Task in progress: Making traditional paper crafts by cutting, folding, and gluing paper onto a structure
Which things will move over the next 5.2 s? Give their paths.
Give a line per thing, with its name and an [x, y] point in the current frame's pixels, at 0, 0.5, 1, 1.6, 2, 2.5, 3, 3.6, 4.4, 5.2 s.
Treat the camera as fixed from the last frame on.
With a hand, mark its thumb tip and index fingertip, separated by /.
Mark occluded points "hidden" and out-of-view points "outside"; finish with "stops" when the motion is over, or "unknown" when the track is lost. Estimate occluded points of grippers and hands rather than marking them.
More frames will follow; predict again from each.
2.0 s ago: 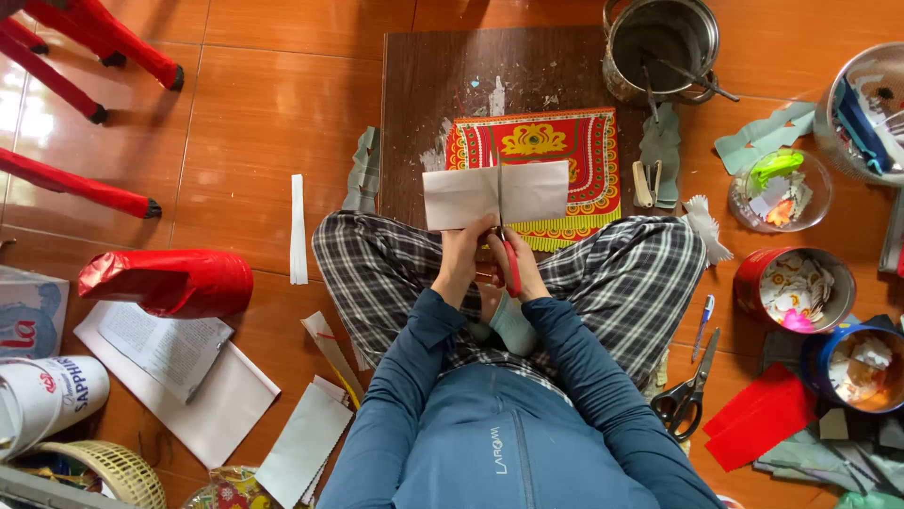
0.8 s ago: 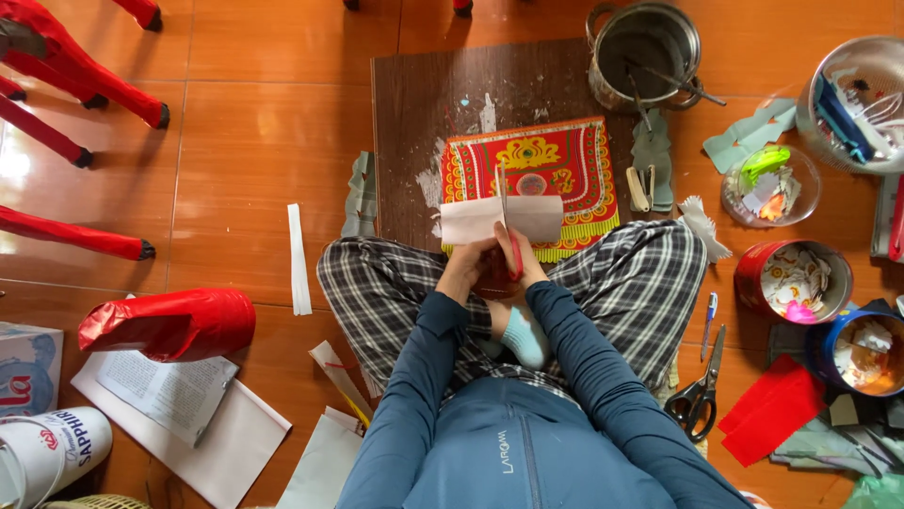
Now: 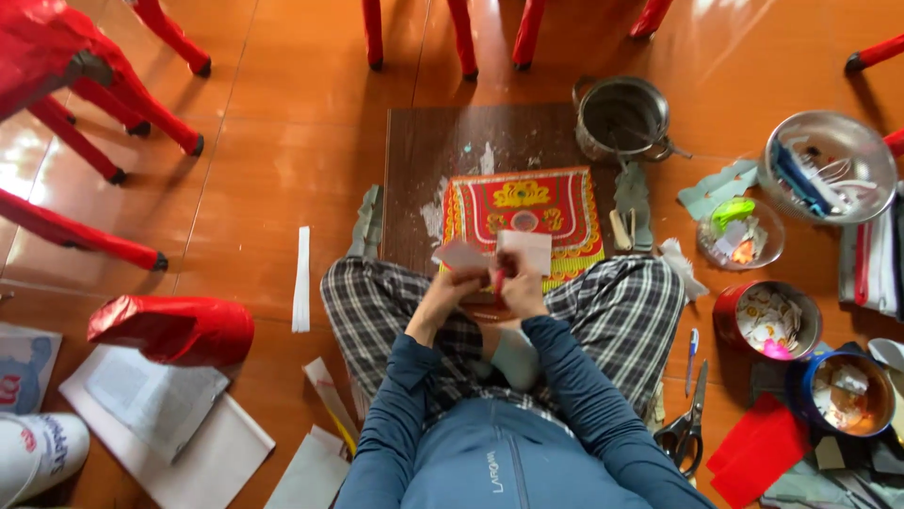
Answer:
red-handled scissors: [500, 271] [516, 248] [498, 253] [499, 252] [501, 253] [461, 287] [459, 285] [457, 291] [473, 278] [464, 253]
folded white-backed red paper stack: [463, 257] [469, 254] [462, 255] [462, 253] [465, 248] [424, 225] [428, 225] [432, 227] [463, 241] [463, 236]
left hand: [482, 283]/[485, 270] [451, 259]/[454, 260] [440, 254]/[445, 258] [470, 267]/[463, 272] [473, 267]/[462, 269] [432, 247]/[421, 245] [432, 250]/[424, 246] [432, 242]/[424, 240] [455, 231]/[449, 239] [453, 225]/[452, 228]
right hand: [491, 271]/[496, 255] [489, 267]/[505, 253] [482, 270]/[493, 256] [484, 270]/[493, 255] [486, 268]/[495, 257] [463, 305]/[453, 295] [458, 305]/[453, 299] [458, 308]/[456, 309] [466, 293]/[468, 296] [463, 291]/[491, 258]

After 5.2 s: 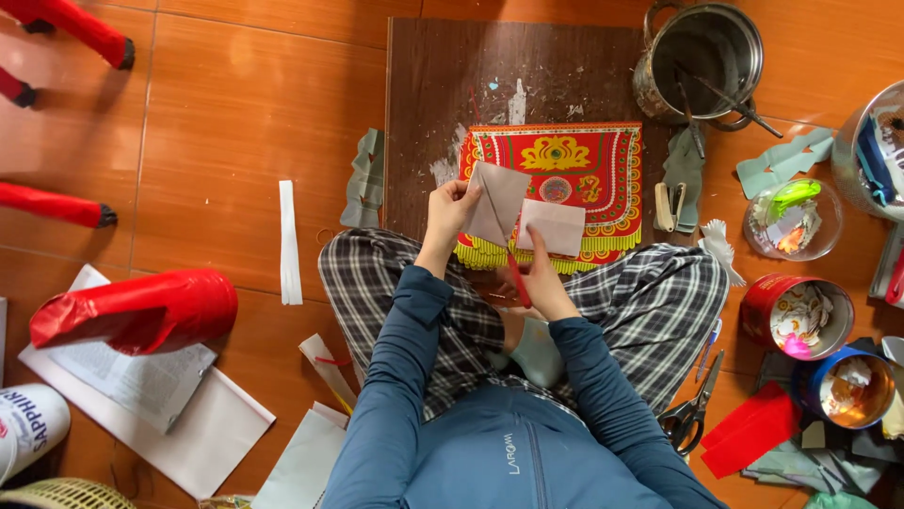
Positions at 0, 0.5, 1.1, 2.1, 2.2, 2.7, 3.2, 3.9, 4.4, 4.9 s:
red-handled scissors: [506, 246] [509, 233] [509, 229] [545, 205] [591, 166] [620, 182] stops
folded white-backed red paper stack: [493, 202] [495, 214] [485, 228] [464, 214] [455, 209] [470, 243] [473, 248] [465, 213] [460, 206] [460, 206]
pale layered paper triangle: hidden hidden [519, 197] [499, 202] stops
red paper triangle: hidden hidden hidden hidden hidden hidden hidden [523, 254] [513, 278] [517, 286]
left hand: [481, 188]/[479, 190] [494, 191]/[490, 195] [494, 184]/[493, 186] [462, 174]/[466, 180] [451, 168]/[466, 182] [484, 214]/[488, 214] [493, 223]/[494, 222] [488, 207]/[463, 188] [517, 248]/[515, 245] [520, 254]/[519, 251]
right hand: [494, 275]/[525, 230] [499, 257]/[498, 229] [499, 246]/[493, 218] [538, 205]/[539, 200] [584, 198]/[594, 180] [494, 261]/[492, 254] [490, 257]/[486, 246] [531, 253]/[527, 246] [522, 245]/[526, 235] [524, 237]/[524, 238]

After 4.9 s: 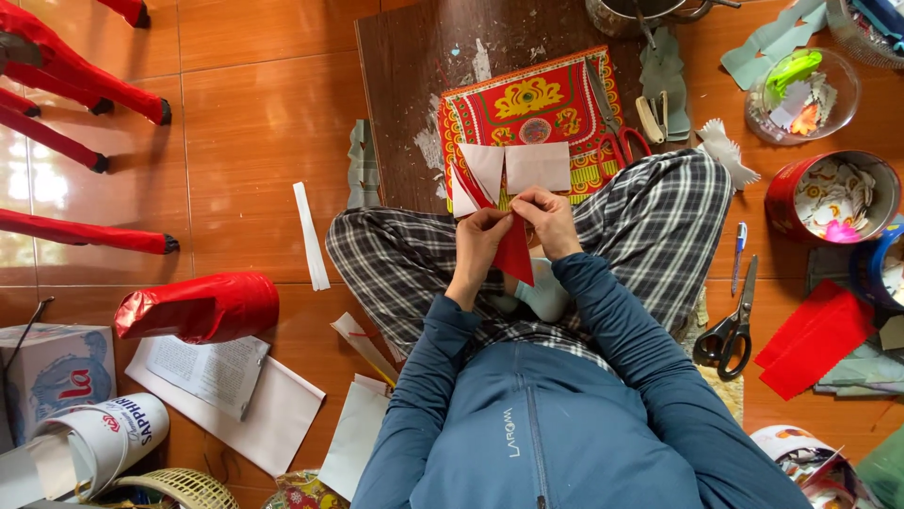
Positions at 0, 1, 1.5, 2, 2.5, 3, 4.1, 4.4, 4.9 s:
red paper triangle: [514, 252] [492, 224] [509, 251] [512, 243] [493, 227] [479, 248] [506, 251] [507, 247] [511, 242]
left hand: [510, 218]/[510, 216] [484, 207]/[482, 207] [507, 228]/[506, 223] [497, 246]/[495, 240] [480, 235]/[468, 210] [466, 252]/[474, 240] [503, 239]/[509, 264] stops
right hand: [513, 201]/[514, 203] [502, 216]/[495, 230] [507, 208]/[509, 209] [512, 205]/[518, 211] [520, 205]/[519, 200] [517, 223]/[509, 218] [506, 218]/[500, 216] [506, 217]/[505, 216] [509, 218]/[512, 224]

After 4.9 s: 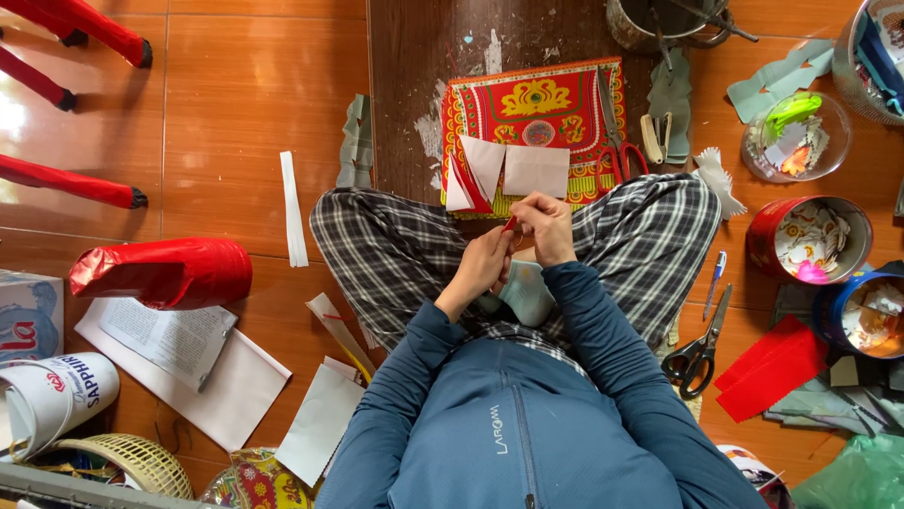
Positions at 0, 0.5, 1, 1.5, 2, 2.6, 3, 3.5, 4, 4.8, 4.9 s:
red paper triangle: [511, 229] [494, 250] [515, 245] [514, 231] [472, 197] [483, 193] [489, 182] [493, 174] [489, 181] [499, 84] [499, 84]
pale pink paper triangle: hidden hidden hidden hidden hidden hidden hidden hidden [517, 177] [558, 64] [558, 64]
left hand: [509, 230]/[511, 254] [501, 225]/[499, 218] [506, 245]/[508, 246] [504, 237]/[502, 225] [466, 192]/[476, 190] [478, 201]/[480, 195] [487, 208]/[486, 198] [489, 205]/[489, 197] [484, 208]/[486, 197] [472, 162]/[450, 157] [481, 169]/[455, 158]
right hand: [512, 205]/[515, 211] [501, 213]/[504, 214] [518, 201]/[524, 206] [526, 189]/[533, 193] [494, 223]/[495, 219] [493, 227]/[502, 226] [495, 214]/[501, 207] [499, 200]/[501, 202] [540, 185]/[537, 189] [482, 177]/[486, 193] [480, 184]/[484, 196]

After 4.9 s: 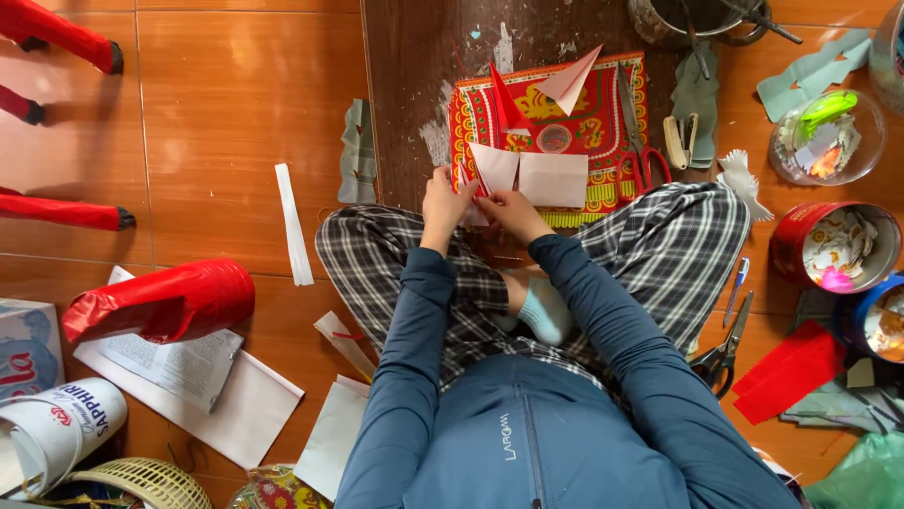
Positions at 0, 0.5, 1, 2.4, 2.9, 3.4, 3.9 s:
folded white-backed red paper stack: [470, 204] [472, 217] [475, 225] hidden [454, 217] stops
red paper triangle with pale back: hidden [487, 188] [555, 172] [479, 244] [477, 272] [474, 276] [474, 281]
left hand: [477, 182]/[449, 169] [463, 198]/[448, 184] [471, 193]/[450, 183] [469, 249]/[465, 248] [455, 264]/[466, 257] [461, 258]/[467, 253] [487, 264]/[485, 259]
right hand: [477, 198]/[481, 209] [497, 194]/[494, 192] [575, 187]/[577, 186] [522, 230]/[521, 224] [529, 232]/[523, 236] [523, 240]/[513, 246] [514, 244]/[503, 255]

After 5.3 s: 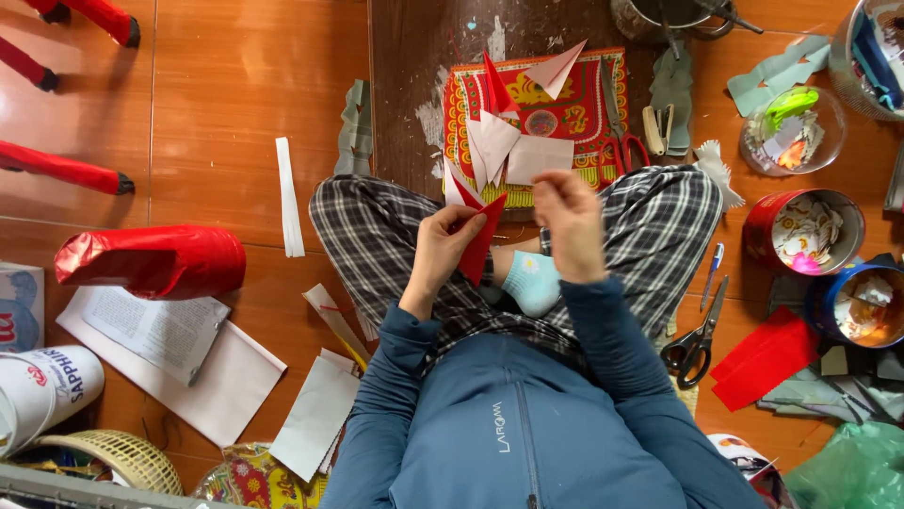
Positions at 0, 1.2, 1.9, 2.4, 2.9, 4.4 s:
red paper triangle with pale back: [480, 240] [498, 256] [485, 221] [484, 267] [502, 225] [505, 230]
left hand: [489, 219]/[484, 217] [498, 226]/[497, 226] [482, 227]/[484, 221] [480, 263]/[497, 231] [507, 243]/[503, 255] [500, 230]/[505, 243]
right hand: [540, 192]/[537, 181] [498, 219]/[501, 222] [516, 215]/[515, 209] [519, 236]/[509, 239] [503, 221]/[501, 207] [530, 201]/[523, 205]

